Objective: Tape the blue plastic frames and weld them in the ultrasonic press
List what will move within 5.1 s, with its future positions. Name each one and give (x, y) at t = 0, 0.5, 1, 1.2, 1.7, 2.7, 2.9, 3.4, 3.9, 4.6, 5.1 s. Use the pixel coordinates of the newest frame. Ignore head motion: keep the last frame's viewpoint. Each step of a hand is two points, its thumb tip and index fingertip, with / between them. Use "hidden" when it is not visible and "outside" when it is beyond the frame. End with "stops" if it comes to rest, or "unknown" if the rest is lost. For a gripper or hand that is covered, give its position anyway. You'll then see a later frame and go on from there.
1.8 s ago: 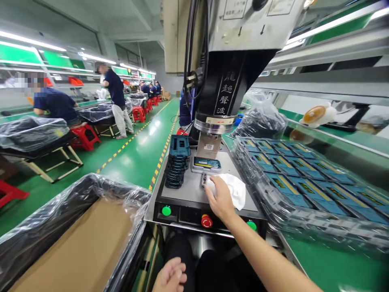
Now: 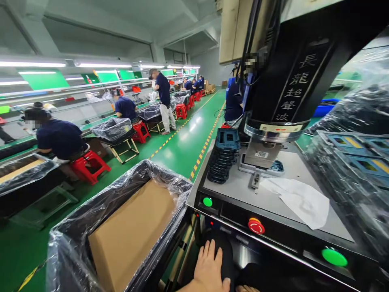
blue plastic frame with yellow strip: (269, 167) (269, 167) (269, 167) (269, 167) (255, 164) (254, 165) (256, 211) (256, 260) outside outside outside
left hand: (232, 284)/(220, 248) (228, 282)/(217, 246) (230, 281)/(218, 248) (227, 279)/(220, 250) (221, 279)/(220, 252) (222, 276)/(219, 251) (222, 274)/(216, 248) unknown

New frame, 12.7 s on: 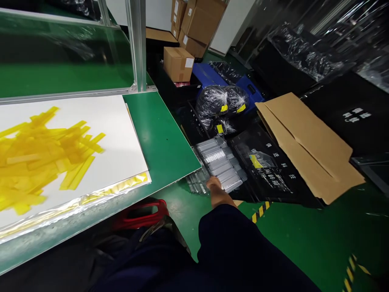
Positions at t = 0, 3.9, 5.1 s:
right hand: (208, 179)/(210, 179) outside unknown

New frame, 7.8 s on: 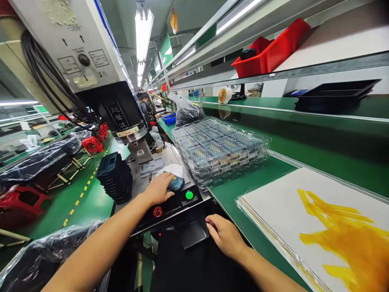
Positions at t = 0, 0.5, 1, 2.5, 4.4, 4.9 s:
blue plastic frame with yellow strip: (174, 183) (169, 178) (183, 157) (203, 151) (198, 153) (198, 153)
left hand: (171, 193)/(175, 178) (171, 193)/(187, 179) (179, 161)/(193, 154) (208, 155)/(204, 155) unknown
right hand: (209, 223)/(207, 226) (212, 223)/(208, 224) (212, 225)/(207, 224) (212, 225)/(207, 224) (308, 237)/(303, 238) (312, 214)/(299, 209)

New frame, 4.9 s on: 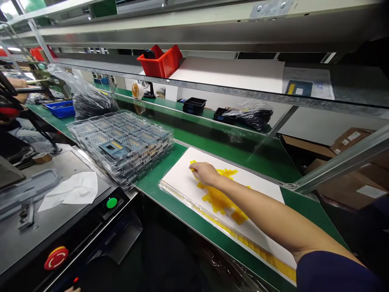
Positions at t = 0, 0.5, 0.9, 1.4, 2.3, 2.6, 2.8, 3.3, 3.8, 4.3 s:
yellow tape strip: (193, 166) (165, 184) (137, 224) (140, 226) (139, 227) (123, 243) outside outside outside outside
right hand: (196, 172)/(191, 171) (171, 177)/(171, 177) (140, 213)/(144, 216) (143, 218)/(147, 222) (140, 221)/(143, 221) (125, 237)/(127, 232) (81, 287)/(72, 291) outside outside outside

